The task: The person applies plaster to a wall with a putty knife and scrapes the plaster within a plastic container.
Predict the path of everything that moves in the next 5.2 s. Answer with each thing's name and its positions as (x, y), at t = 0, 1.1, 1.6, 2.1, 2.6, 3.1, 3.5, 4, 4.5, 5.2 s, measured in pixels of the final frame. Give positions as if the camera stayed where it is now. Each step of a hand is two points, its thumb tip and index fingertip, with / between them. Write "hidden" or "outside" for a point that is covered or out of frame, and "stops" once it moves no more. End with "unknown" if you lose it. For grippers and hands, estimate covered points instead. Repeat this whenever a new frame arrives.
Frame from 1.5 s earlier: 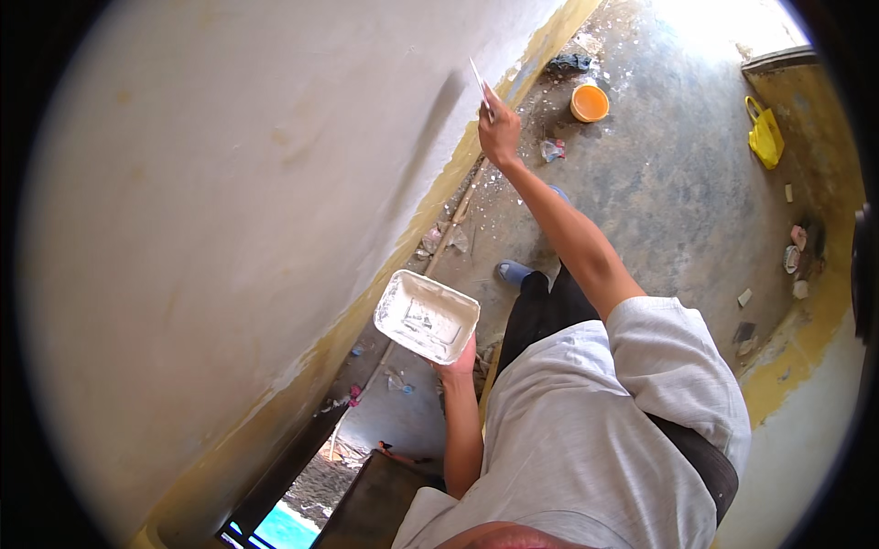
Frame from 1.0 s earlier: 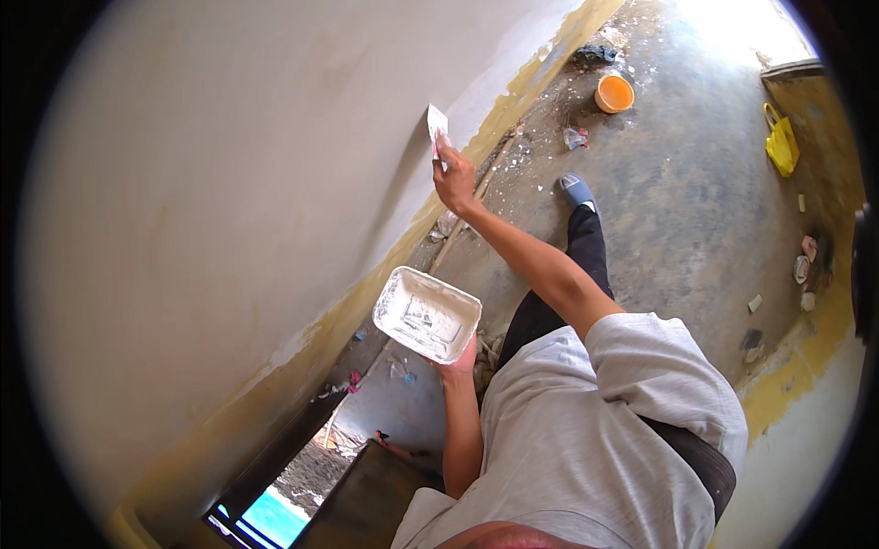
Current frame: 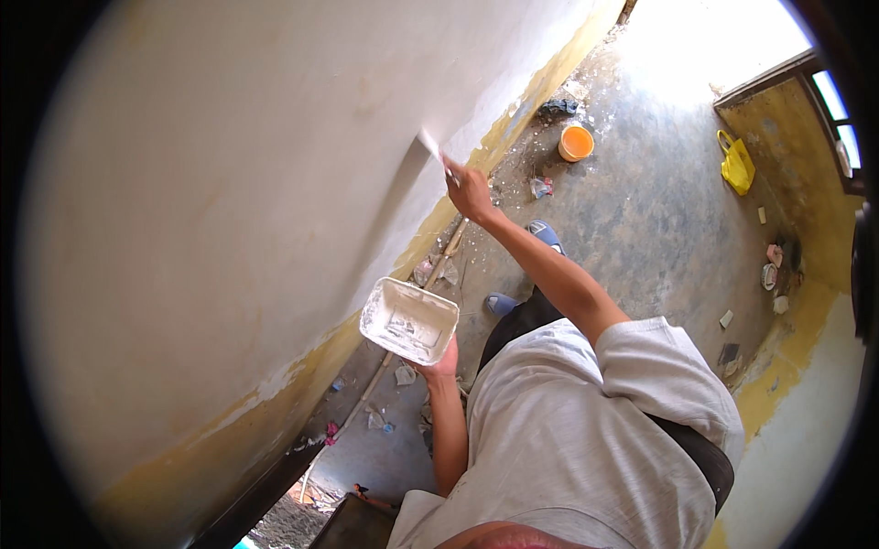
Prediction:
putty knife: (434, 150) (484, 144) (445, 155) (466, 67) (432, 210) (420, 124) (500, 30) (436, 158) (390, 179) (391, 141)
white rectangular plastic container: (409, 321) (410, 335) (424, 318) (425, 326) (401, 353) (407, 322) (415, 311) (394, 327) (397, 331) (394, 342)
left hand: (392, 333)/(402, 305) (395, 347)/(405, 319) (406, 332)/(417, 302) (406, 342)/(418, 310) (384, 367)/(394, 336) (388, 338)/(398, 305) (394, 328)/(406, 293) (375, 342)/(385, 309) (377, 348)/(388, 314) (375, 358)/(384, 327)
right hand: (446, 174)/(441, 149) (483, 155)/(483, 139) (459, 174)/(449, 154) (462, 96)/(465, 71) (428, 219)/(425, 195) (430, 155)/(424, 127) (505, 53)/(505, 36) (442, 180)/(438, 161) (422, 191)/(407, 168) (398, 179)/(389, 149)

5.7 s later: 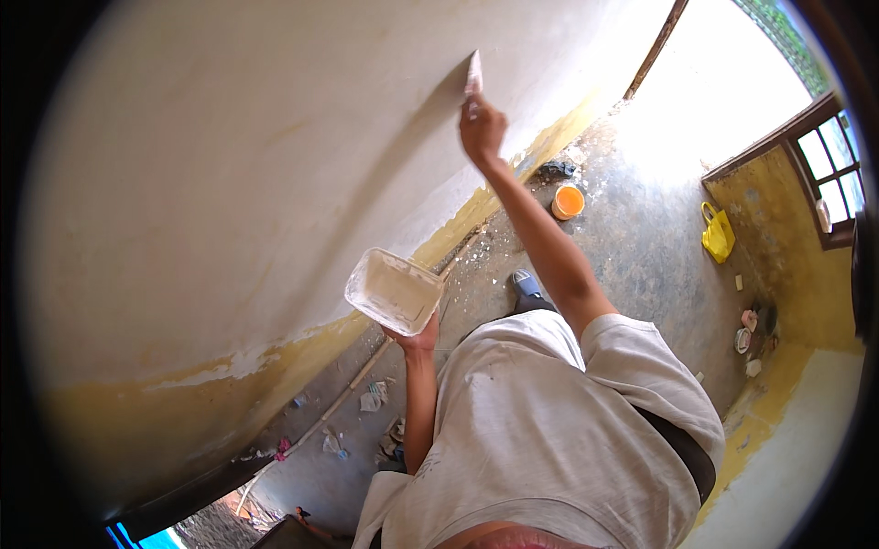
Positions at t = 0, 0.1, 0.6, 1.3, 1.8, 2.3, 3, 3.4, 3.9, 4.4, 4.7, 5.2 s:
putty knife: (474, 78) (437, 106) (529, 65) (425, 156) (415, 173) (387, 144) (485, 68) (549, 63) (428, 125) (420, 216) (519, 106) (429, 154)
white rectangular plastic container: (394, 291) (398, 289) (400, 286) (375, 319) (375, 318) (386, 315) (416, 273) (427, 255) (380, 327) (373, 350) (392, 327) (377, 348)
left hand: (373, 306)/(387, 277) (374, 303)/(389, 274) (381, 297)/(394, 270) (355, 330)/(369, 303) (356, 329)/(370, 303) (365, 330)/(377, 303) (396, 284)/(411, 258) (407, 264)/(421, 238) (362, 339)/(372, 314) (357, 359)/(368, 337) (375, 335)/(387, 314) (367, 357)/(376, 338)
right hand: (467, 103)/(473, 81) (427, 131)/(427, 110) (536, 73)/(536, 66) (430, 174)/(429, 153) (426, 192)/(424, 167) (387, 179)/(388, 150) (476, 94)/(483, 70) (552, 76)/(552, 70) (422, 154)/(426, 128) (422, 230)/(419, 214) (522, 115)/(523, 113) (424, 180)/(429, 160)

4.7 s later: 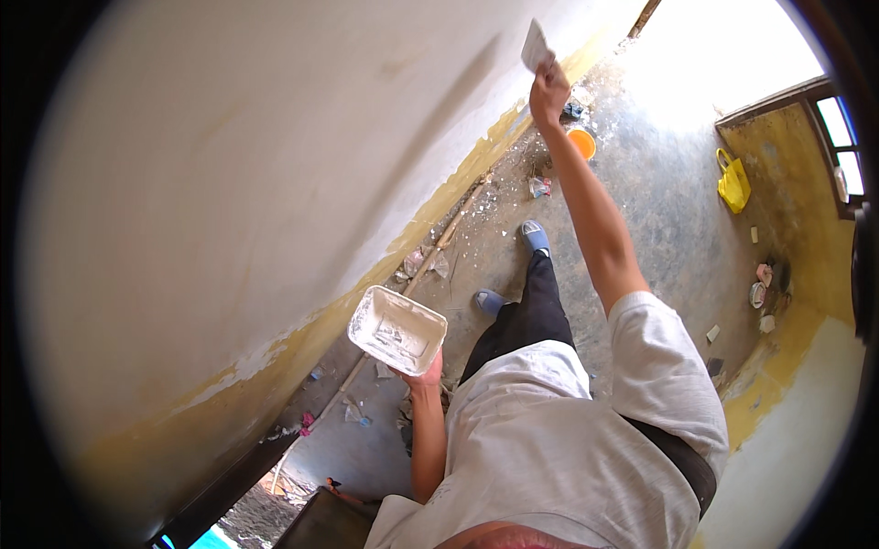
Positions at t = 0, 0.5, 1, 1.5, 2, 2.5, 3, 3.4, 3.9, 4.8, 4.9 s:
putty knife: (536, 48) (421, 117) (416, 228) (537, 59) (429, 135) (399, 246) (537, 68) (461, 115) (393, 249) (501, 66) (478, 90)
white rectangular plastic container: (397, 331) (383, 352) (386, 359) (410, 307) (393, 350) (388, 355) (411, 314) (408, 326) (391, 365) (391, 351) (384, 352)
left hand: (379, 343)/(391, 315) (373, 364)/(381, 340) (375, 369)/(384, 345) (400, 316)/(412, 293) (384, 358)/(395, 336) (379, 362)/(389, 340) (403, 319)/(418, 299) (400, 333)/(410, 312) (380, 375)/(392, 354) (376, 363)/(387, 339) (369, 365)/(381, 340)
right hand: (542, 59)/(541, 56) (417, 150)/(421, 124) (427, 245)/(422, 231) (541, 67)/(540, 63) (423, 159)/(429, 138) (406, 259)/(402, 245) (536, 80)/(537, 75) (458, 138)/(461, 126) (399, 259)/(394, 247) (501, 80)/(500, 75) (473, 111)/(475, 101)

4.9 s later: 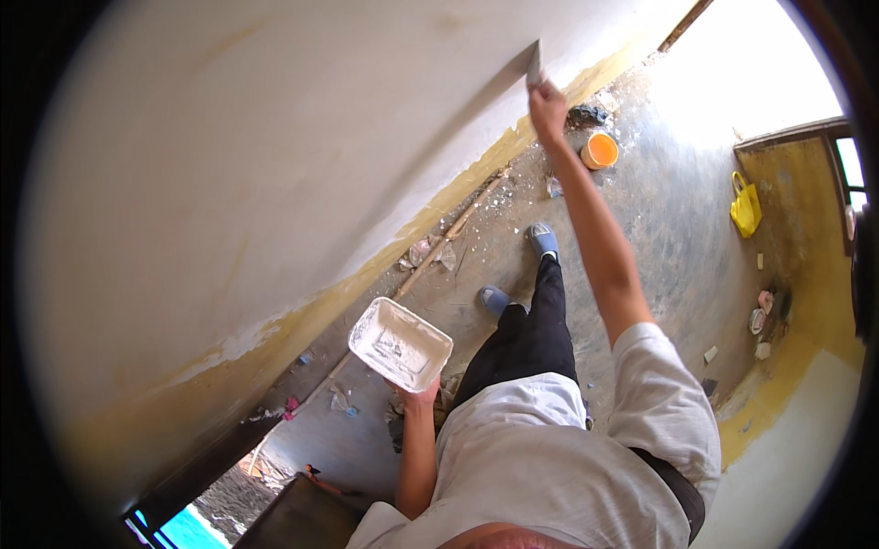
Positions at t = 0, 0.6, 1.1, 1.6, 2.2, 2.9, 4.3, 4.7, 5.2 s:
putty knife: (536, 67) (364, 270) (602, 102) outside (342, 226) (581, 38) (381, 233) (562, 99) (636, 42)
white rectangular plastic container: (400, 344) (372, 374) (394, 327) (414, 295) (331, 364) (348, 327) (321, 371) (357, 326) (431, 236)
left hand: (380, 358)/(397, 331) (356, 389)/(366, 362) (367, 339)/(385, 303) (384, 315)/(400, 275) (311, 379)/(323, 351) (322, 341)/(337, 308) (302, 383)/(312, 355) (327, 340)/(343, 304) (389, 247)/(416, 207)
right hand: (529, 88)/(530, 79) (376, 289)/(368, 268) (614, 120)/(608, 115) (608, 1)/outside (335, 254)/(341, 224) (587, 63)/(586, 53) (400, 260)/(389, 245) (603, 130)/(588, 121) (663, 64)/(649, 57)

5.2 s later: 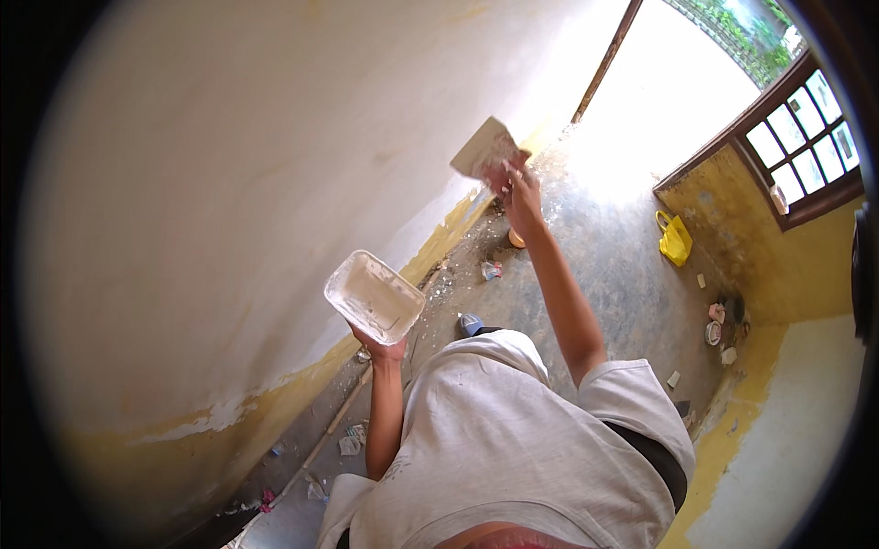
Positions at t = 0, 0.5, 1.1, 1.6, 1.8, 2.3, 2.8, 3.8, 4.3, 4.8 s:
putty knife: (489, 154) (472, 83) (261, 286) (301, 351) (389, 316) (465, 194) (494, 81) (266, 353) (406, 264) (516, 110)
white rectangular plastic container: (374, 298) (355, 327) (288, 406) (276, 422) (287, 403) (309, 370) (339, 328) (279, 428) (326, 347) (376, 280)
left hand: (348, 305)/(364, 280) (329, 335)/(338, 308) (272, 419)/(275, 396) (260, 429)/(265, 409) (270, 409)/(278, 389) unknown
right hand: (507, 164)/(500, 160) (472, 95)/(477, 80) (265, 311)/(259, 287) (311, 365)/(305, 354) (394, 333)/(390, 327) (474, 207)/(473, 199) (496, 88)/(499, 83) (279, 371)/(272, 362) (421, 269)/(416, 265) (520, 118)/(516, 116)

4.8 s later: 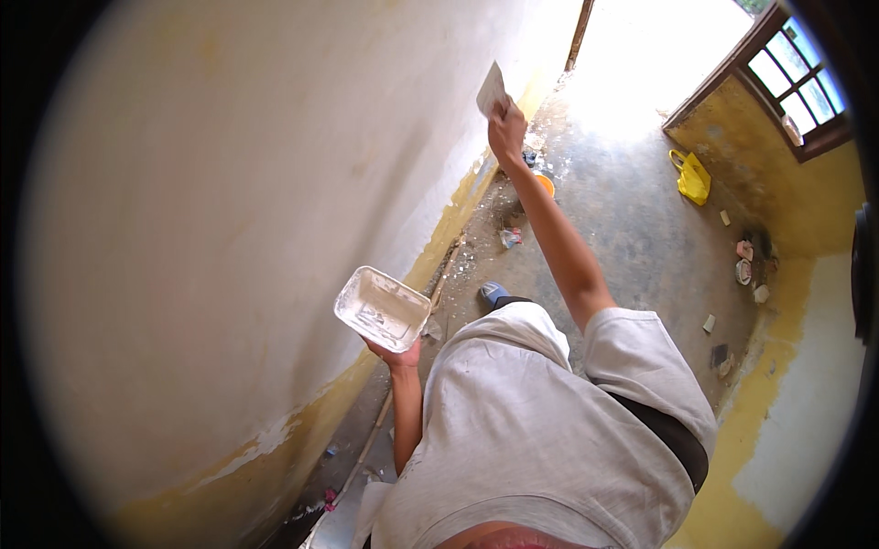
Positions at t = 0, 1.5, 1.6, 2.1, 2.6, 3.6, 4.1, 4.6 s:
putty knife: (492, 92) (398, 153) (381, 184) (467, 139) (444, 109) (460, 48) (490, 60) (434, 88)
white rectangular plastic container: (382, 309) (371, 324) (369, 331) (369, 337) (373, 330) (370, 329) (388, 285) (387, 298)
left hand: (358, 320)/(371, 294) (347, 334)/(360, 309) (346, 340)/(357, 314) (344, 345)/(357, 319) (349, 342)/(361, 314) (346, 341)/(356, 313) (364, 297)/(377, 269) (363, 310)/(373, 284)
right hand: (497, 101)/(493, 99) (402, 177)/(401, 158) (388, 209)/(384, 190) (475, 150)/(470, 144) (442, 131)/(443, 118) (460, 68)/(459, 56) (502, 70)/(497, 64) (438, 115)/(435, 93)

